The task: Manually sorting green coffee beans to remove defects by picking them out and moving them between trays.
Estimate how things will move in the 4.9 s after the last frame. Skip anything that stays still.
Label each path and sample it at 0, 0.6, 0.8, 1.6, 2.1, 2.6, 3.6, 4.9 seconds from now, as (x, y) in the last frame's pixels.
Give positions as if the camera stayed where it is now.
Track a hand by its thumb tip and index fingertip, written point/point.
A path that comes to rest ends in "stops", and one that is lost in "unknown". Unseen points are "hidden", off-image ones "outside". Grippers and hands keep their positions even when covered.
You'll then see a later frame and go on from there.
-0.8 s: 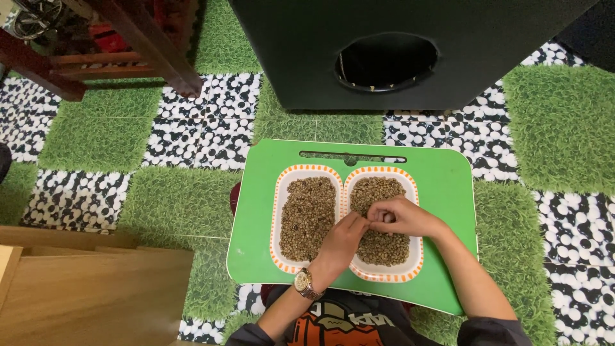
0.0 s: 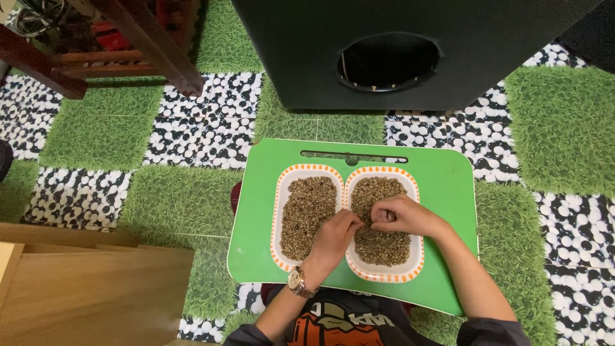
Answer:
left hand: (360, 222)/(358, 225) (315, 206)/(310, 210) (335, 213)/(328, 215) (376, 236)/(361, 235) (320, 203)/(315, 195) (318, 205)/(315, 204) (328, 215)/(331, 212) (371, 232)/(362, 231)
right hand: (375, 227)/(379, 223) (375, 228)/(378, 223) (374, 225)/(377, 225) (370, 233)/(372, 234) (377, 227)/(380, 223) (377, 225)/(379, 223) (374, 223)/(377, 222) (371, 228)/(373, 232)

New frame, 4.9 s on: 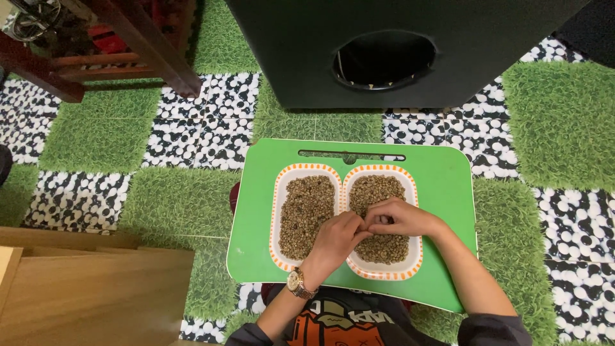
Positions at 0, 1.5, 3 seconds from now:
left hand: (369, 231)/(360, 230) (313, 210)/(314, 201) (356, 223)/(359, 223)

